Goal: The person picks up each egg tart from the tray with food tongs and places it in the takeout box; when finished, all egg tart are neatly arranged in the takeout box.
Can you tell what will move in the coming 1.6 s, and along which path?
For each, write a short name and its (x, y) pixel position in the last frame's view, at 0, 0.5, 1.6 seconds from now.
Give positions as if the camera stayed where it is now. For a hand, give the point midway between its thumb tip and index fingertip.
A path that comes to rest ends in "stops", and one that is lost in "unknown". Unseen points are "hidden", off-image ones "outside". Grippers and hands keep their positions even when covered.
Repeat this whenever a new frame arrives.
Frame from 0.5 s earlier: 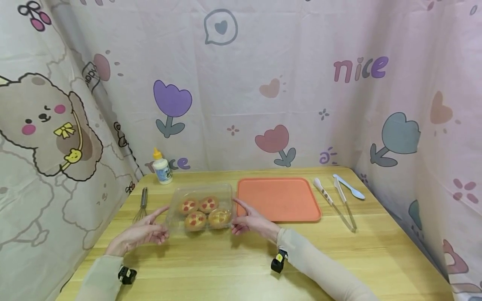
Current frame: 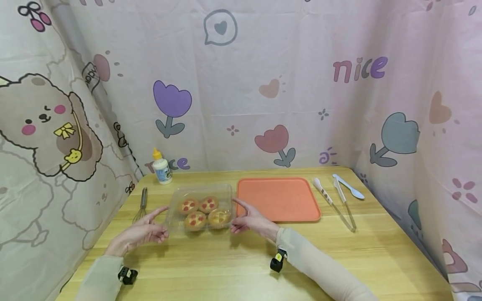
left hand: (158, 219) (158, 219) (159, 231)

